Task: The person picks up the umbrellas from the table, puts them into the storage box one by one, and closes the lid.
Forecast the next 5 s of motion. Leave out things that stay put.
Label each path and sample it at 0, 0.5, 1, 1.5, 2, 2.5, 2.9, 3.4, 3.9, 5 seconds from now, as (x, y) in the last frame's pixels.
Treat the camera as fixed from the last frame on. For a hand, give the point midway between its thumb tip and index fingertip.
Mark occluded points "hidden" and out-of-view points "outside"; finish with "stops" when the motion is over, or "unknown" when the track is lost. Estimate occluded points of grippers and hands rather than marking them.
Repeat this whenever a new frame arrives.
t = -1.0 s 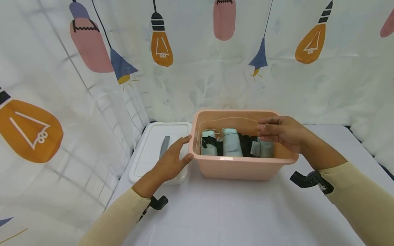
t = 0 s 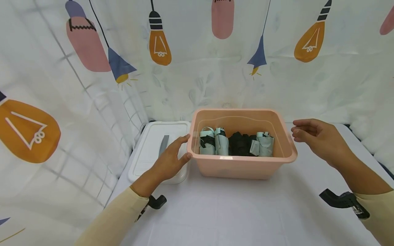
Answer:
left hand: (184, 145) (184, 145) (184, 145) (184, 145) (184, 147) (174, 153) (157, 157) (137, 171) (129, 174) (125, 181)
right hand: (289, 127) (290, 142) (284, 164) (283, 170) (286, 167) stops

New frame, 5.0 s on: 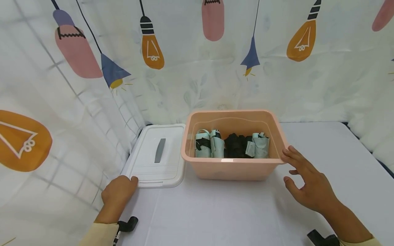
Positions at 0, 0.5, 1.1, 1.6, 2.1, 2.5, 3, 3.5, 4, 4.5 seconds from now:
left hand: (121, 186) (119, 187) (112, 181) (115, 173) (120, 176) (121, 176) (124, 173) (122, 178) (125, 176) (122, 174)

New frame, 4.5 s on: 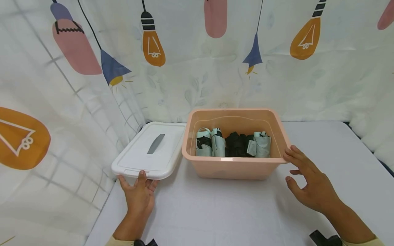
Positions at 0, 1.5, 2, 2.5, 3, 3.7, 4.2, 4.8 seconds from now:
left hand: (122, 172) (120, 167) (117, 163) (114, 158) (111, 154) (115, 149) (122, 146) (129, 143)

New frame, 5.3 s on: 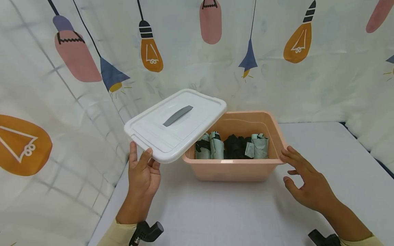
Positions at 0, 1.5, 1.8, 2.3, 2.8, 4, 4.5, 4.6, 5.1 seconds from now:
left hand: (133, 146) (142, 141) (144, 140) (147, 139) (149, 138) (152, 134) (153, 133) stops
right hand: (281, 167) (280, 167) (281, 167) (281, 167) (281, 166) (281, 162) (281, 141) (281, 135) (280, 119)

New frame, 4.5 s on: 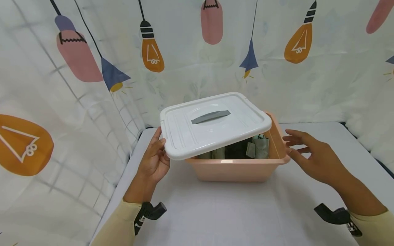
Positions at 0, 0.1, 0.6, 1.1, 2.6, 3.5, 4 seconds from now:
white box lid with gray handle: (212, 120) (212, 120) (212, 120) (220, 122) (230, 125) (235, 131) (234, 133)
left hand: (155, 133) (155, 133) (156, 132) (159, 131) (170, 126) (175, 131) (175, 133)
right hand: (282, 141) (282, 135) (281, 119) (274, 125) (283, 140) (287, 147) (286, 149)

